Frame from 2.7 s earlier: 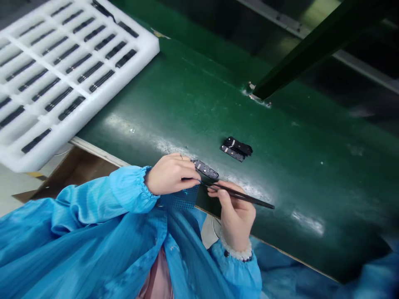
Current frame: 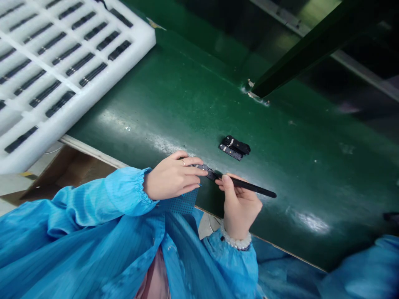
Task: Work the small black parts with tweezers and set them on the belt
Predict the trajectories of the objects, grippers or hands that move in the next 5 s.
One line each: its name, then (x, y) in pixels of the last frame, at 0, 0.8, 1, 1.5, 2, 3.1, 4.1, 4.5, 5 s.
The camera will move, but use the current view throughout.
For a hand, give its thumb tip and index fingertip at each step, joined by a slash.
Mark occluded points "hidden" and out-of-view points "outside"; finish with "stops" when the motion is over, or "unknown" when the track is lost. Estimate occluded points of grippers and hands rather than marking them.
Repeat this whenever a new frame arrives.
black tweezers: (245, 185) (244, 192) (245, 188) (243, 190) (236, 196) (243, 178) (239, 197) (236, 196) (235, 198)
blue sticker sheet: (182, 202) (181, 202) (182, 202) (182, 202) (182, 202) (182, 191) (183, 197) stops
small black part: (207, 171) (207, 171) (207, 171) (207, 171) (207, 171) (219, 161) (241, 141) stops
left hand: (202, 184)/(196, 185) (201, 184)/(196, 184) (201, 184)/(196, 184) (201, 183)/(195, 184) (202, 184)/(195, 185) (200, 172)/(197, 173) (201, 182)/(200, 179) (203, 182)/(198, 181) (200, 182)/(193, 183)
right hand: (223, 176)/(224, 175) (222, 182)/(224, 178) (224, 179)/(224, 177) (222, 180)/(223, 178) (217, 185)/(220, 180) (229, 170)/(228, 164) (220, 189)/(219, 183) (219, 191)/(221, 183) (215, 192)/(216, 184)

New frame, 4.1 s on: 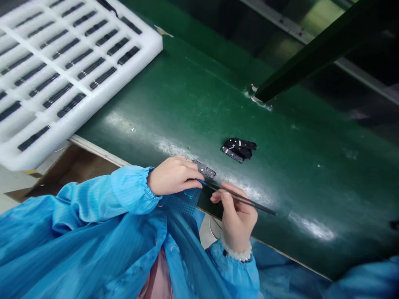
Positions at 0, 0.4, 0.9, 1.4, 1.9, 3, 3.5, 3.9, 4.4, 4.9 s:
black tweezers: (242, 199) (239, 199) (238, 200) (237, 202) (247, 190) (242, 189) (238, 196) (221, 179) (273, 153) (258, 137)
small black part: (204, 169) (204, 169) (204, 169) (204, 169) (204, 169) (204, 169) (204, 169) (207, 173) (252, 143) (244, 132)
left hand: (204, 184)/(203, 181) (206, 184)/(200, 183) (204, 183)/(195, 184) (204, 184)/(195, 185) (204, 188)/(196, 186) (204, 186)/(196, 185) (204, 187)/(196, 185) (201, 185)/(199, 183) (199, 178)/(196, 180) (197, 176)/(196, 178)
right hand: (223, 191)/(222, 185) (221, 193)/(224, 185) (218, 194)/(219, 186) (216, 197)/(217, 189) (230, 183)/(230, 179) (224, 180)/(224, 177) (221, 186)/(224, 179) (212, 179)/(211, 169) (251, 152)/(257, 144) (242, 139)/(250, 130)

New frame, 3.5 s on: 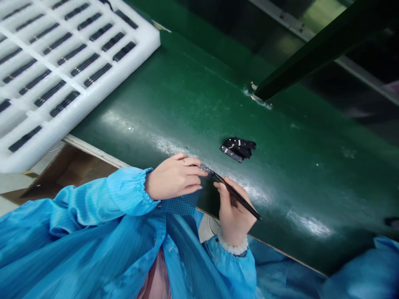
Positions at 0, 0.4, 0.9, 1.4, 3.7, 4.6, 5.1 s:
black tweezers: (237, 196) (220, 179) (272, 152) (258, 136) hidden hidden (254, 208)
blue sticker sheet: (184, 202) (186, 199) (185, 194) (186, 193) hidden hidden (225, 190)
small black part: (206, 170) (206, 173) (252, 142) (244, 131) hidden hidden hidden
pile of small black parts: (236, 149) (236, 149) (236, 149) (236, 147) hidden hidden (331, 176)
small black part: hidden hidden hidden hidden hidden (23, 124) (200, 158)
left hand: (202, 187)/(195, 185) (200, 185)/(198, 183) (197, 178)/(195, 180) (196, 177)/(195, 178) (30, 145)/(41, 143) (40, 132)/(47, 124) (195, 160)/(198, 152)
right hand: (220, 186)/(223, 179) (211, 179)/(210, 169) (250, 151)/(256, 143) (241, 138)/(249, 129) unknown

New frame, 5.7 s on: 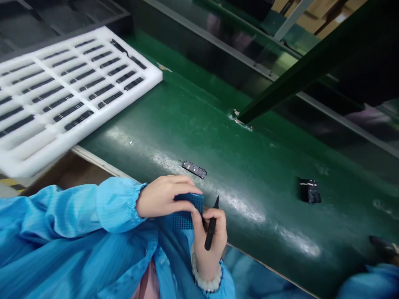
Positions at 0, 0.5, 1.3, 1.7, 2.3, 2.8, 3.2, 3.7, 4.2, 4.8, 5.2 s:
black tweezers: (212, 225) (240, 209) (227, 207) (228, 204) (228, 203) (227, 203) (235, 193) (233, 183) (232, 184) (228, 188) (217, 183)
blue sticker sheet: (188, 211) (183, 201) (188, 204) (180, 203) (179, 207) (178, 208) (179, 204) (179, 202) (178, 202) (178, 201) (178, 195)
left hand: (198, 210)/(203, 195) (192, 193)/(194, 188) (196, 191)/(198, 185) (193, 187)/(194, 190) (194, 191)/(192, 194) (193, 193)/(189, 196) (193, 189)/(190, 191) (193, 186)/(189, 188) (193, 185)/(189, 188) (193, 184)/(189, 186) (192, 176)/(190, 179)
right hand: (196, 213)/(203, 221) (232, 203)/(228, 189) (213, 198)/(214, 192) (209, 198)/(210, 192) (208, 200)/(209, 193) (207, 201)/(207, 194) (217, 189)/(217, 185) (217, 176)/(218, 175) (215, 177)/(216, 176) (217, 182)/(217, 172) (206, 181)/(204, 177)

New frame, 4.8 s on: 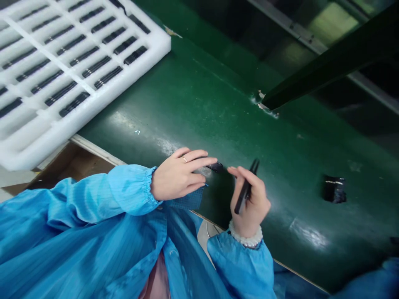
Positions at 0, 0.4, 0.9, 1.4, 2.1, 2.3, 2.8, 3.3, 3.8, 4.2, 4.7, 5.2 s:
black tweezers: (246, 187) (233, 180) (276, 192) (257, 204) (236, 194) (235, 194) (236, 194) (236, 195) (236, 194) (237, 194) (236, 193) (253, 185)
small black part: (211, 165) (207, 164) (238, 161) stops
left hand: (205, 180)/(200, 181) (205, 171)/(201, 173) (204, 179)/(201, 179) (202, 180)/(203, 175) (203, 182)/(198, 179) (203, 182)/(198, 180) (203, 182)/(197, 179) (203, 182)/(196, 180) (202, 182)/(196, 180) (202, 182)/(196, 180) (203, 182)/(196, 179) (204, 186)/(197, 182)
right hand: (232, 178)/(235, 168) (219, 176)/(218, 172) (258, 179)/(262, 165) (228, 190)/(228, 190) (214, 189)/(216, 183) (213, 188)/(215, 182) (214, 189)/(215, 184) (214, 189)/(214, 184) (213, 189)/(214, 183) (215, 189)/(216, 183) (214, 187)/(215, 182) (234, 177)/(234, 175)

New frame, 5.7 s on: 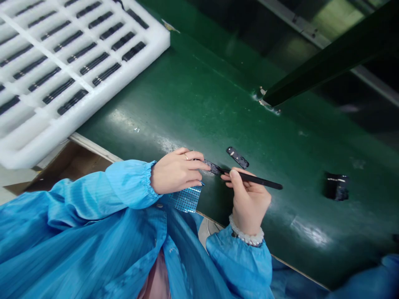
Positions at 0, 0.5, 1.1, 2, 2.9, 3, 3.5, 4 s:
black tweezers: (251, 179) (244, 185) (221, 179) (248, 196) (235, 189) (235, 188) (251, 185) (248, 179)
small black part: (210, 167) (210, 167) (203, 167) (238, 158) stops
left hand: (203, 182)/(196, 180) (204, 181)/(196, 179) (203, 176)/(199, 174) (205, 181)/(202, 174) (203, 180)/(196, 176) stops
right hand: (231, 171)/(231, 169) (225, 176)/(227, 172) (210, 176)/(205, 170) (236, 188)/(235, 173) (211, 183)/(209, 177) (212, 183)/(210, 177) (230, 179)/(228, 175) (228, 173)/(228, 171)

